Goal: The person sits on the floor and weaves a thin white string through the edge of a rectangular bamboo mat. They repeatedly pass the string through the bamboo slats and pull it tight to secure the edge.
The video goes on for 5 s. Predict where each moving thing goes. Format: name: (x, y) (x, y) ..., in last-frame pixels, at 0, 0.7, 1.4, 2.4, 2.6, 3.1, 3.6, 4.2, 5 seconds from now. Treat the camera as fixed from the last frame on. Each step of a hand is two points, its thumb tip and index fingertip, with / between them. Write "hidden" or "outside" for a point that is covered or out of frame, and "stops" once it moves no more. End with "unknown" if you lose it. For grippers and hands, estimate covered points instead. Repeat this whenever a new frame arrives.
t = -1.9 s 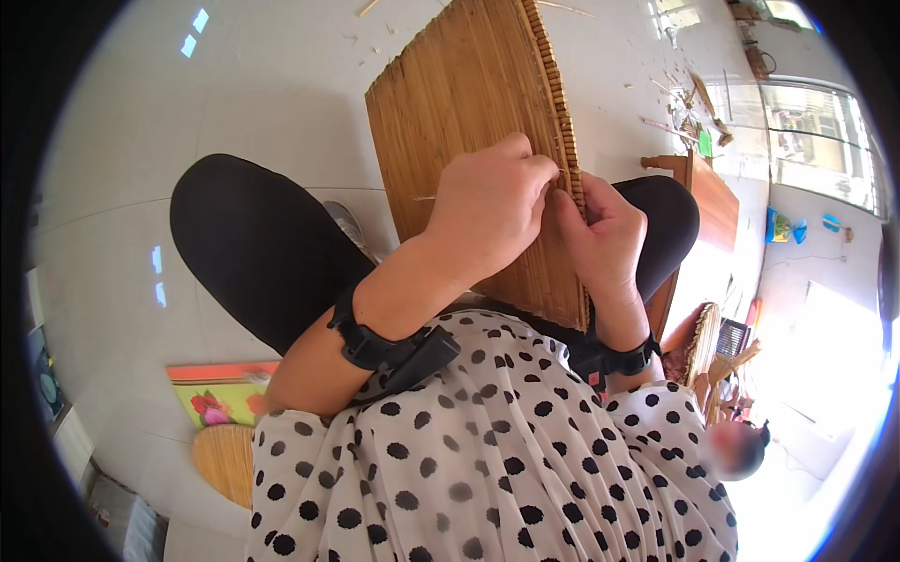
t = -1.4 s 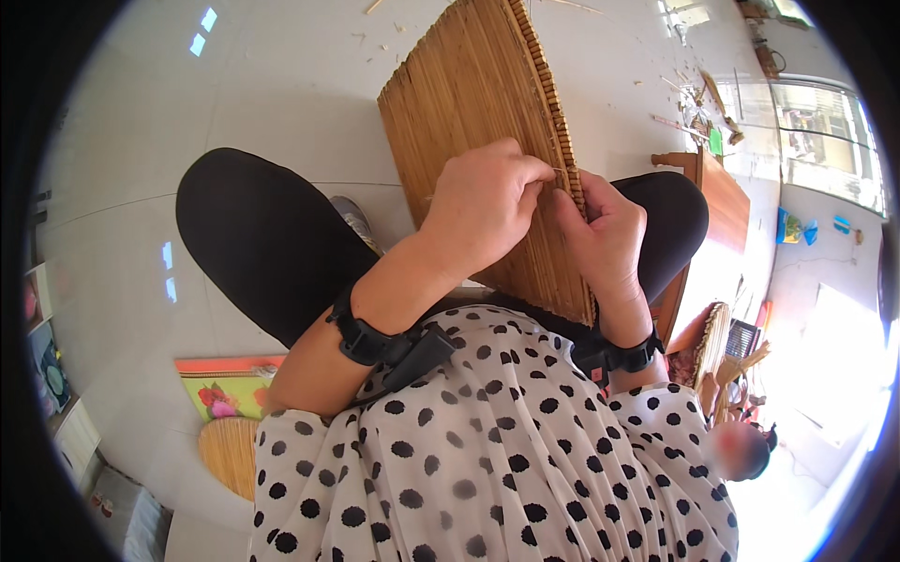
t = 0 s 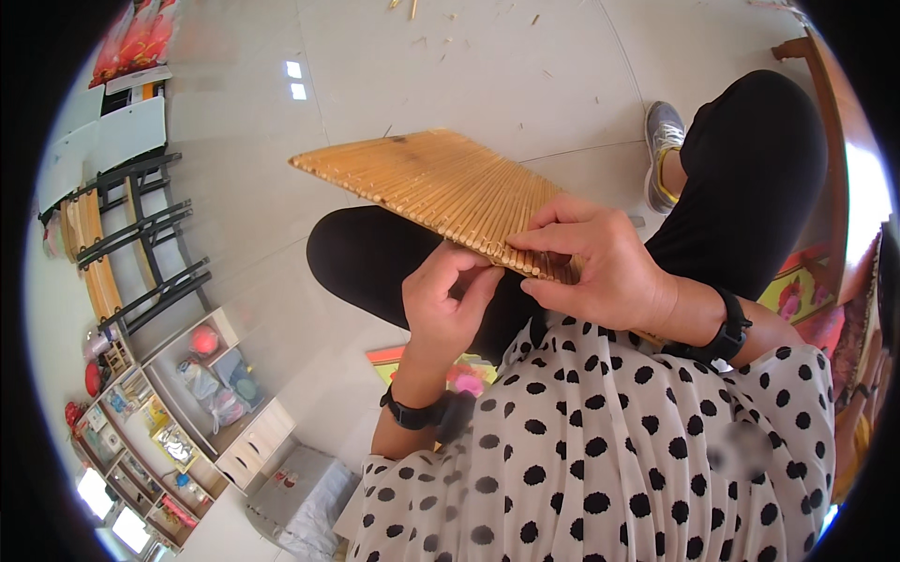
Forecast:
rectangular bamboo mat: (457, 190) (455, 195) (458, 193) (500, 178) (513, 178) (527, 188) (529, 199) (540, 199) (529, 191)
thin white string: hidden (477, 273) (485, 266) hidden hidden (524, 196) stops
left hand: (497, 268)/(487, 262) (473, 294)/(477, 283) (480, 287)/(484, 274) (510, 215)/(506, 218) (524, 202)/(519, 211) (474, 165)/(478, 129) (525, 161)/(512, 135) (535, 158)/(522, 133) (521, 158)/(511, 125)
right hand: (538, 283)/(519, 242) (536, 293)/(513, 244) (539, 293)/(518, 244) (553, 233)/(537, 193) (560, 227)/(543, 186) (559, 202)/(547, 167) (566, 198)/(555, 164) (575, 188)/(563, 154) (570, 187)/(560, 155)

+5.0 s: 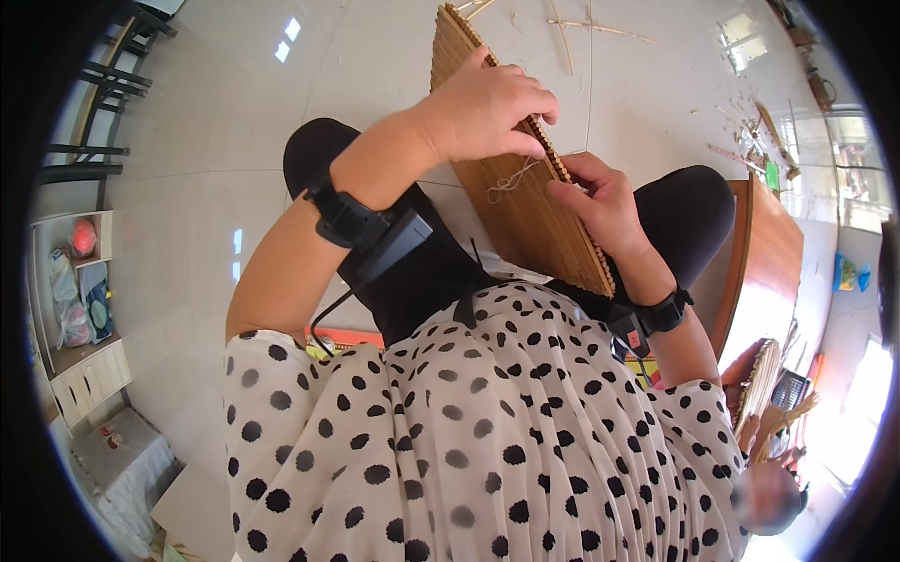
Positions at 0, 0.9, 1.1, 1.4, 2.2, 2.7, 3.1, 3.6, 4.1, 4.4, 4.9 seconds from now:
rectangular bamboo mat: (517, 177) (539, 147) (583, 145) (602, 143) (584, 117) (588, 159) (563, 155) (563, 130) (573, 155) (559, 112) (554, 96)
thin white string: (509, 180) (509, 180) (509, 180) hidden hidden (620, 127) (526, 39) (573, 67) (624, 104) (595, 64) (476, 60)
metal sewing needle: hidden (559, 88) (559, 88) hidden hidden (589, 80) outside outside (603, 52) outside (420, 0)
left hand: (530, 148)/(537, 123) (548, 122)/(538, 108) (585, 133)/(576, 121) (600, 160)/(592, 142) (614, 155)/(611, 152) (604, 87)/(598, 95) outside (611, 144)/(613, 134) (611, 33)/(615, 41) (588, 6)/(592, 15) (457, 1)/(463, 7)
right hand: (550, 186)/(547, 165) (638, 159)/(635, 143) (605, 143)/(598, 173) (622, 128)/(606, 159) (625, 152)/(618, 173) (626, 168)/(619, 187) (627, 162)/(620, 180) (627, 161)/(619, 168) (624, 142)/(616, 155) (590, 108)/(590, 125) (552, 117)/(562, 120)

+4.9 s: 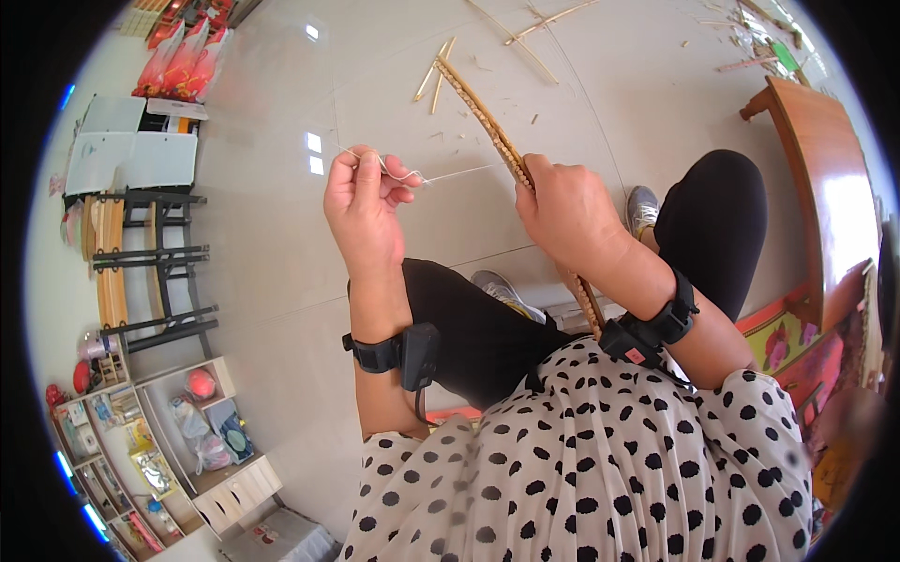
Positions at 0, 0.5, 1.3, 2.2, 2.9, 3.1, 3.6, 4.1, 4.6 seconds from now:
rectangular bamboo mat: (515, 166) (526, 187) (526, 193) (527, 172) (529, 174) (529, 174) (527, 174) (499, 163) (486, 212)
thin white string: (429, 178) (446, 144) (441, 144) hidden hidden hidden hidden hidden (513, 245)
metal sewing needle: (352, 155) (375, 114) (365, 102) (538, 162) (541, 160) (542, 162) (542, 160) hidden hidden
left hand: (367, 154)/(377, 154) (386, 114)/(399, 115) (381, 114)/(393, 110) (525, 183)/(522, 182) (526, 181)/(524, 182) (526, 183)/(524, 184) (526, 181)/(525, 179) (529, 192)/(528, 189) (491, 273)/(489, 270)
right hand: (523, 189)/(536, 183) (530, 146)/(553, 149) (531, 138)/(559, 143) (571, 158)/(573, 139) (571, 161)/(577, 141) (570, 163)/(576, 143) (570, 162)/(577, 144) (563, 181)/(568, 166) (533, 244)/(545, 235)

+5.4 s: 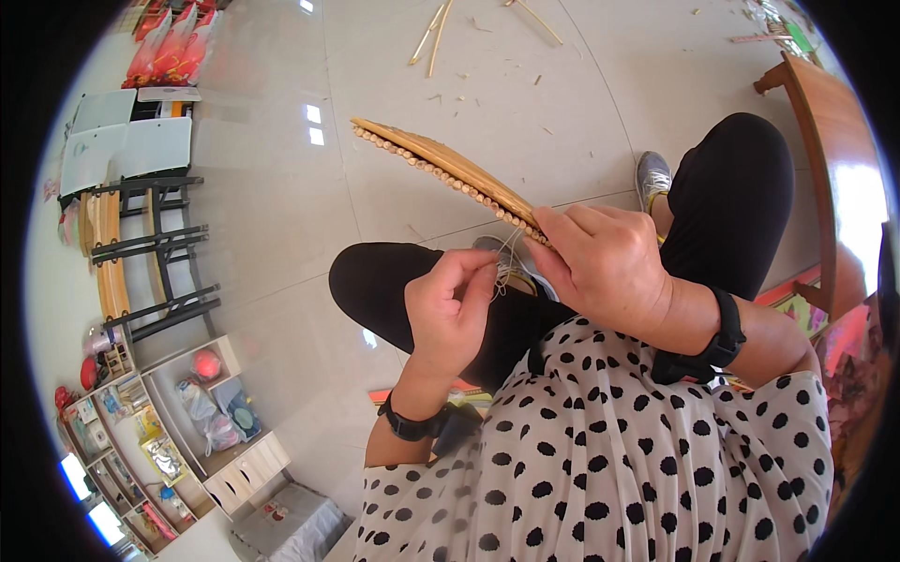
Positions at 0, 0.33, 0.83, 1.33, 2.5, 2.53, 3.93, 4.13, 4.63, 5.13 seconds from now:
rectangular bamboo mat: (485, 185) (482, 186) (479, 182) (470, 212) (461, 191) (460, 193) (614, 136) (625, 162) (603, 138) (571, 135)
thin white string: (505, 267) (506, 269) (504, 280) (502, 290) (494, 230) (494, 228) hidden hidden hidden hidden
metal sewing needle: (509, 239) (508, 239) hidden hidden (505, 170) (505, 170) (505, 170) (505, 170) (653, 182) hidden
left hand: (486, 265)/(492, 258) (488, 259)/(493, 253) (504, 233)/(506, 235) (486, 262)/(487, 261) (439, 227)/(416, 210) (422, 218)/(400, 200) (635, 235)/(611, 222) (668, 269)/(644, 252) (643, 180)/(645, 164) (700, 180)/(706, 172)
right hand: (537, 246)/(559, 242) (536, 245)/(561, 245) (535, 244)/(544, 228) (520, 267)/(522, 243) (506, 226)/(522, 218) (505, 223)/(521, 214) (622, 124)/(642, 146) (653, 155)/(670, 170) (688, 182)/(697, 200) (697, 193)/(710, 212)

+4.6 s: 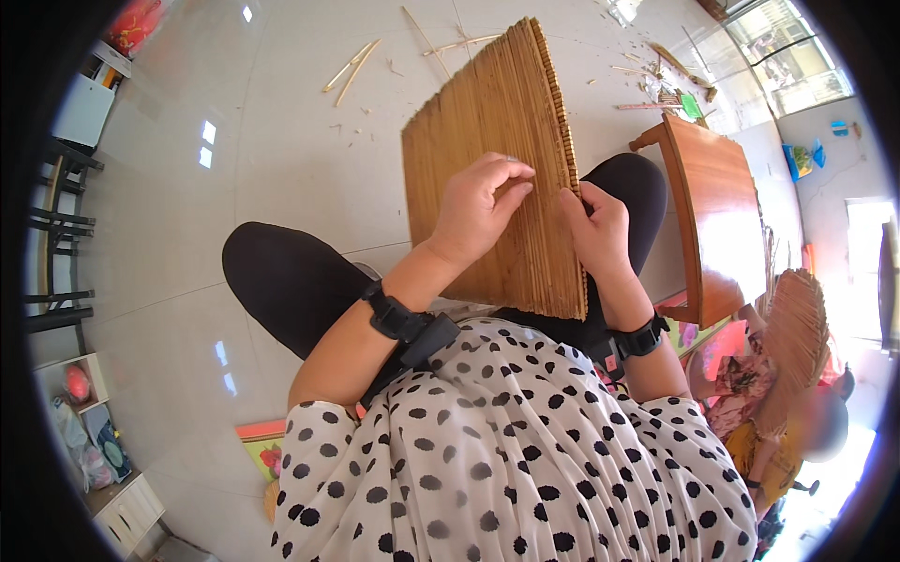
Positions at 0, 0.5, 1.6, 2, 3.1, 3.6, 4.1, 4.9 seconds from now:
rectangular bamboo mat: (492, 157) (472, 143) (478, 176) (465, 160) (451, 169) (450, 205) (451, 209) (440, 184)
metal sewing needle: (534, 178) hidden hidden hidden (464, 180) (461, 173) (457, 164) (472, 185)
left hand: (523, 186)/(527, 174) (573, 174)/(578, 163) (399, 179)/(398, 168) (459, 202)/(459, 200) (445, 174)/(448, 170) (470, 184)/(465, 187) (455, 185)/(448, 186) (459, 207)/(465, 200)
right hand: (560, 193)/(567, 209) (569, 189)/(579, 206) (517, 184)/(534, 196) (493, 200)/(507, 205) (487, 201)/(488, 186) (487, 204)/(489, 193) (493, 204)/(496, 186) (497, 206)/(502, 190)

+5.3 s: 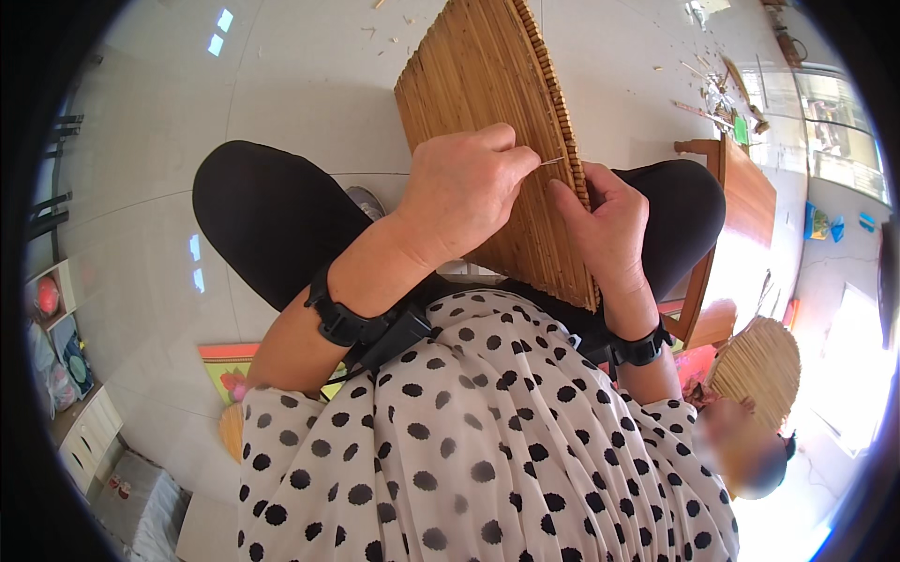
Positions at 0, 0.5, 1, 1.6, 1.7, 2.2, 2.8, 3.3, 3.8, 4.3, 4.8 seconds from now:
rectangular bamboo mat: (495, 133) (492, 132) (434, 136) (426, 134) (424, 136) (420, 139) (416, 137) (428, 138) (438, 146) (522, 67) (555, 116)
thin white string: hidden hidden (420, 208) (383, 243) (385, 241) (399, 240) (405, 235) hidden hidden hidden hidden
metal sewing needle: (551, 162) (538, 164) (424, 200) (395, 226) (397, 225) (404, 222) (406, 217) hidden hidden hidden hidden
left hand: (512, 175)/(519, 172) (504, 170)/(513, 167) (400, 209)/(399, 206) (366, 237)/(384, 222) (367, 237)/(387, 220) (384, 230)/(399, 218) (382, 216)/(387, 216) (414, 202)/(401, 174) (382, 101)/(406, 98) (450, 85)/(450, 86) (594, 179)/(584, 166)
right hand: (555, 184)/(564, 166) (541, 193)/(549, 170) (464, 247)/(465, 188) (449, 259)/(448, 201) (448, 262)/(445, 204) (449, 259)/(442, 208) (446, 253)/(443, 202) (446, 241)/(449, 205) (458, 226)/(458, 189) (595, 164)/(572, 157) (631, 127)/(615, 137)

